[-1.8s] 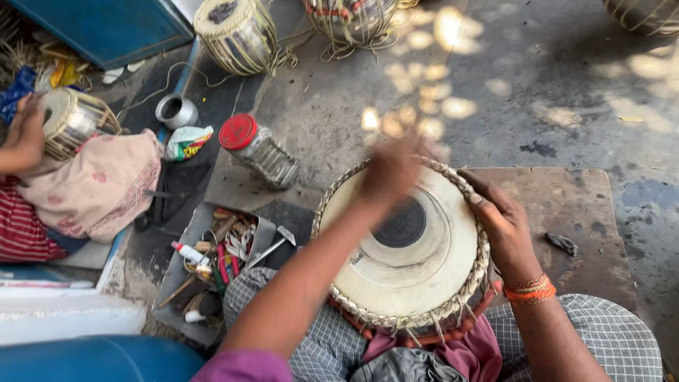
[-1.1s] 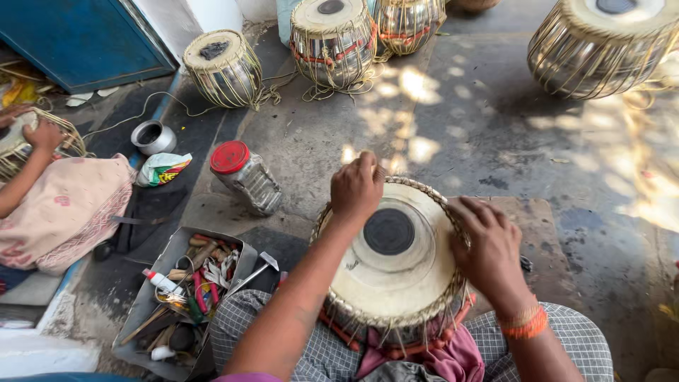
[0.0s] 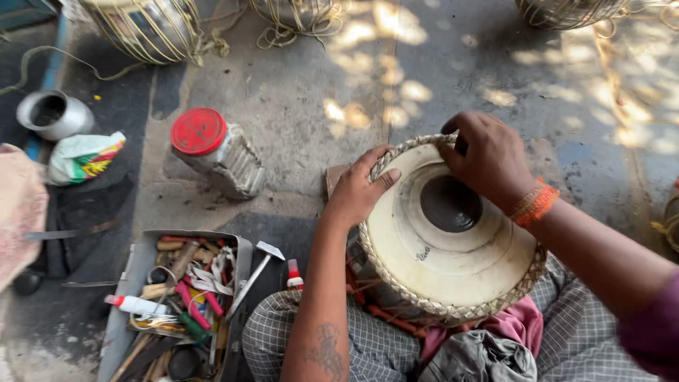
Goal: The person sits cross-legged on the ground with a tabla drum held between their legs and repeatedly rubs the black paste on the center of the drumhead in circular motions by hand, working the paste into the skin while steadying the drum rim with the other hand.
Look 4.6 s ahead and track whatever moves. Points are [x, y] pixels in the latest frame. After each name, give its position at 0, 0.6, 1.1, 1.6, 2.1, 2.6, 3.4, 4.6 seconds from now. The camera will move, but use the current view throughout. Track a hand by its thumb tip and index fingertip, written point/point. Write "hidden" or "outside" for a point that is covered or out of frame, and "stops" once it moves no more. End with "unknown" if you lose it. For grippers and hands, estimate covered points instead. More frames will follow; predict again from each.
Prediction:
small dark polishing stone: [460, 144] hidden hidden [451, 168] [450, 166] [448, 164] hidden hidden
left hand: [401, 172]/[389, 146] [392, 175]/[379, 150] [395, 176]/[382, 149] [394, 177]/[381, 150] [394, 179]/[382, 151] [394, 177]/[381, 150] [393, 181]/[379, 154] [392, 181]/[376, 155]
right hand: [437, 181]/[444, 167] [423, 208]/[429, 196] [417, 238]/[423, 225] [426, 203]/[437, 194] [415, 247]/[427, 236] [422, 196]/[438, 191] [410, 243]/[420, 233] [419, 198]/[424, 187]

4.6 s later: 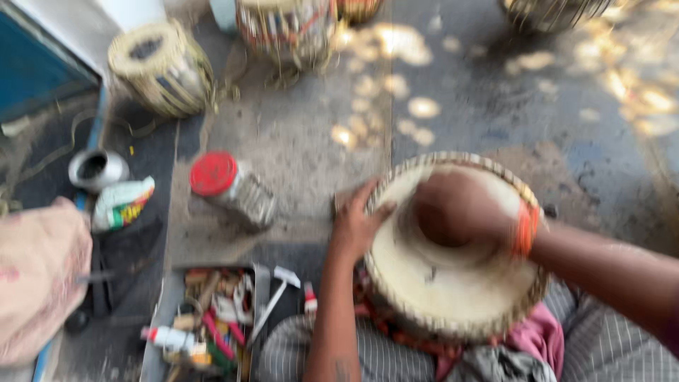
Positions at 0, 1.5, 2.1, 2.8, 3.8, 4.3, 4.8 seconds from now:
tabla drum with cream head, black center and orange base ring: [452, 253] [456, 254] [462, 257] [448, 254] [433, 249] [421, 259] [417, 255]
left hand: [394, 201]/[378, 178] [395, 201]/[382, 175] [382, 199]/[386, 181] [375, 196]/[377, 181] [404, 180]/[397, 179] [393, 179]/[395, 180] [385, 172]/[386, 176]
right hand: [422, 215]/[427, 204] [435, 249]/[431, 235] [404, 240]/[396, 226] [383, 251]/[378, 241] [458, 180]/[449, 158] [452, 190]/[437, 171] [451, 189]/[438, 169]

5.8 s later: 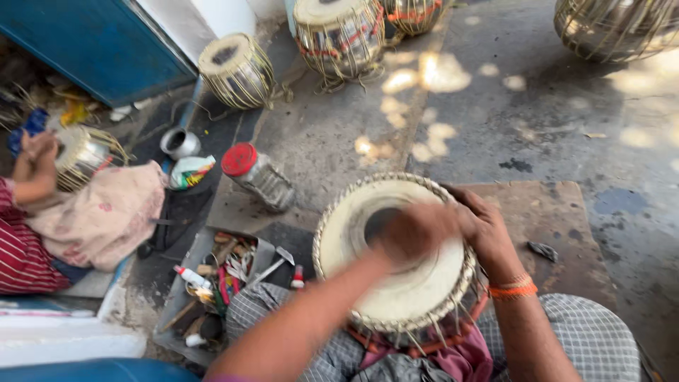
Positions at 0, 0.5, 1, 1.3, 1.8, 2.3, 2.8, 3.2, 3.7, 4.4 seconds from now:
tabla drum with cream head, black center and orange base ring: [399, 261] [400, 264] [399, 263] [397, 261] [399, 258] [403, 262] [402, 259] [403, 255] [404, 253] [421, 253]
left hand: [425, 177]/[427, 175] [429, 171]/[426, 174] [433, 176]/[433, 176] [442, 190]/[441, 188] [437, 196]/[434, 193] [426, 184]/[425, 181] [418, 207]/[415, 206] [404, 206]/[400, 208] [406, 188]/[400, 190] [402, 188]/[395, 160]
right hand: [452, 205]/[442, 188] [456, 207]/[446, 191] [457, 208]/[447, 194] [461, 210]/[450, 190] [459, 207]/[450, 188] [462, 206]/[452, 187] [464, 206]/[453, 188] [465, 205]/[454, 186] [467, 203]/[456, 184] [424, 232]/[439, 226]

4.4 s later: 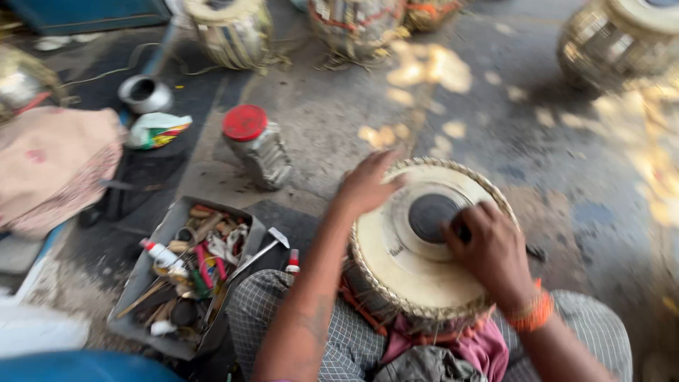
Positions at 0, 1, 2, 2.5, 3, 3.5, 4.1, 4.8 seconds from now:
tabla drum with cream head, black center and orange base ring: [431, 246] [435, 264] [434, 266] [442, 260] [441, 261] [437, 264] [437, 260] [444, 263]
small dark polishing stone: [462, 230] hidden hidden hidden [411, 160] hidden hidden hidden
left hand: [421, 180]/[412, 151] [393, 190]/[397, 169] [378, 186]/[392, 178] [384, 187]/[397, 177] [381, 185]/[393, 175] [377, 187]/[389, 175] [377, 186]/[387, 177] [387, 191]/[394, 177]
right hand: [443, 225]/[458, 220] [406, 248]/[415, 235] [378, 241]/[374, 220] [391, 230]/[387, 215] [397, 186]/[406, 183] [393, 215]/[389, 199] [387, 207]/[391, 199] [387, 227]/[390, 218]

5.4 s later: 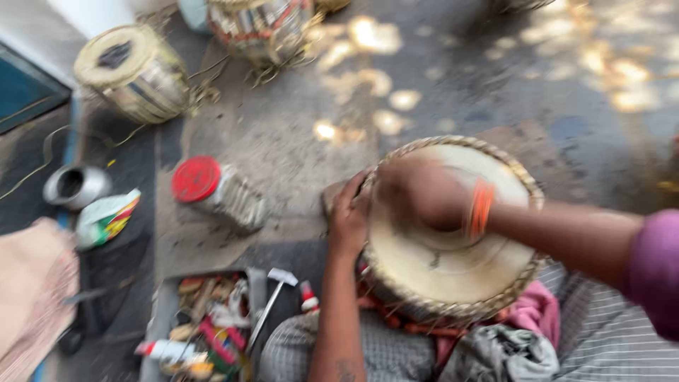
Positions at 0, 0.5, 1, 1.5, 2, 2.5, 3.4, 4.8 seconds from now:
tabla drum with cream head, black center and orange base ring: [449, 236] [446, 240] [440, 238] [429, 241] [431, 239] [446, 238] [442, 237] [450, 232]
small dark polishing stone: hidden hidden hidden [395, 146] hidden hidden [446, 152] hidden
right hand: [393, 197]/[392, 186] [385, 248]/[397, 237] [392, 200]/[386, 191] [385, 188]/[392, 179] [392, 212]/[397, 205] [407, 242]/[415, 231] [435, 189]/[441, 179] [414, 223]/[419, 214]

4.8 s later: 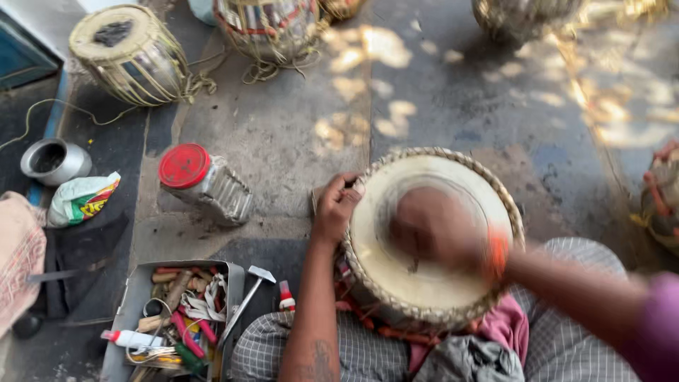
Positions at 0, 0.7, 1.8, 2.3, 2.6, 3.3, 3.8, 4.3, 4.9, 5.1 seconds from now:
left hand: [359, 193]/[361, 180] [353, 188]/[361, 182] [342, 188]/[350, 186] [342, 187]/[350, 191] [341, 190]/[348, 188] stops
right hand: [399, 231]/[403, 223] [383, 276]/[380, 264] [365, 202]/[365, 193] [364, 249]/[368, 243] [365, 209]/[364, 200] [362, 191]/[367, 186] [361, 214]/[369, 211] [368, 267]/[373, 256] [356, 196]/[366, 190] [366, 262]/[371, 250]

